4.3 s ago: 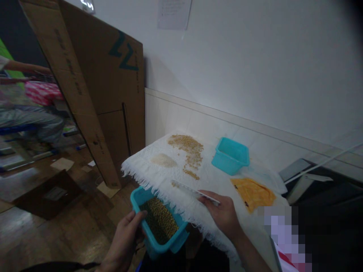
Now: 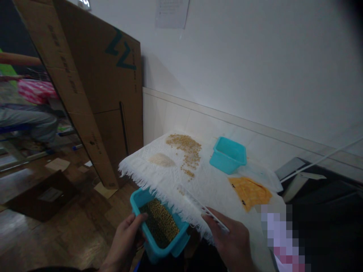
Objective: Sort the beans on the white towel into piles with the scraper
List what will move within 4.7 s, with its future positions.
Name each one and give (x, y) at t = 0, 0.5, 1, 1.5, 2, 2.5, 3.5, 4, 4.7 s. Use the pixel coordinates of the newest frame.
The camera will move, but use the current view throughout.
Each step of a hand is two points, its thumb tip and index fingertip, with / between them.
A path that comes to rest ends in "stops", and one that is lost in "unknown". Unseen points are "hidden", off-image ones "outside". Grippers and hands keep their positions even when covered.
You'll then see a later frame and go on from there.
white slotted plastic scraper: (202, 209) (218, 187) (217, 188) (216, 190) (216, 188) (211, 192) (217, 186) (210, 188) (213, 189)
right hand: (207, 215)/(200, 211) (221, 191)/(220, 191) (220, 193)/(219, 193) (218, 194)/(216, 193) (219, 193)/(217, 193) (213, 196)/(211, 194) (219, 190)/(218, 190) (214, 192)/(212, 191) (214, 193)/(212, 193)

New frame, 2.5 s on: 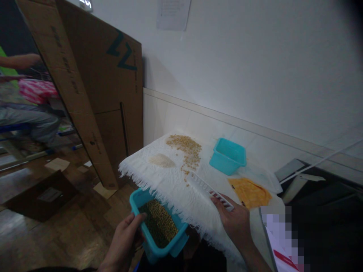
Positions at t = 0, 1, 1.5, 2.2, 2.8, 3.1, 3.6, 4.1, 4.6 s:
white slotted plastic scraper: (211, 193) (217, 187) (210, 189) (212, 189) (209, 191) (204, 191) (207, 185) (208, 182) (203, 182)
right hand: (213, 197)/(211, 195) (219, 191)/(218, 191) (214, 193)/(212, 192) (214, 194)/(212, 194) (212, 196)/(209, 194) (208, 196)/(205, 193) (208, 189)/(207, 188) (210, 186)/(209, 186) (206, 186)/(204, 185)

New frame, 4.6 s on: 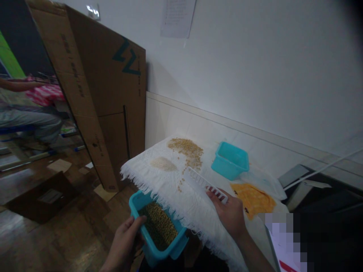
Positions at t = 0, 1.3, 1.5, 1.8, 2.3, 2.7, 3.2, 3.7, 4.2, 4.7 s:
white slotted plastic scraper: (206, 187) (215, 187) (215, 187) (213, 188) (215, 192) (213, 194) (205, 187) (206, 189) (203, 191) (200, 196)
right hand: (208, 191)/(206, 190) (218, 193)/(216, 192) (217, 191)/(216, 191) (215, 192)/(214, 192) (217, 196)/(215, 195) (215, 198)/(214, 197) (209, 190)/(208, 188) (210, 192)/(209, 192) (206, 196)/(203, 194) (204, 202)/(201, 199)

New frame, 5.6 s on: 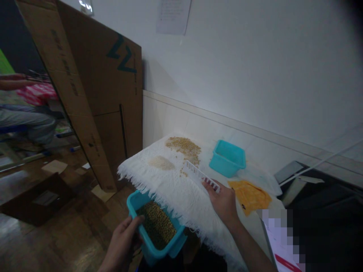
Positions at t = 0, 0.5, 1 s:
white slotted plastic scraper: (201, 177) (199, 180) (201, 187)
right hand: (205, 181)/(204, 180) (203, 184)/(201, 183) (204, 191)/(202, 190)

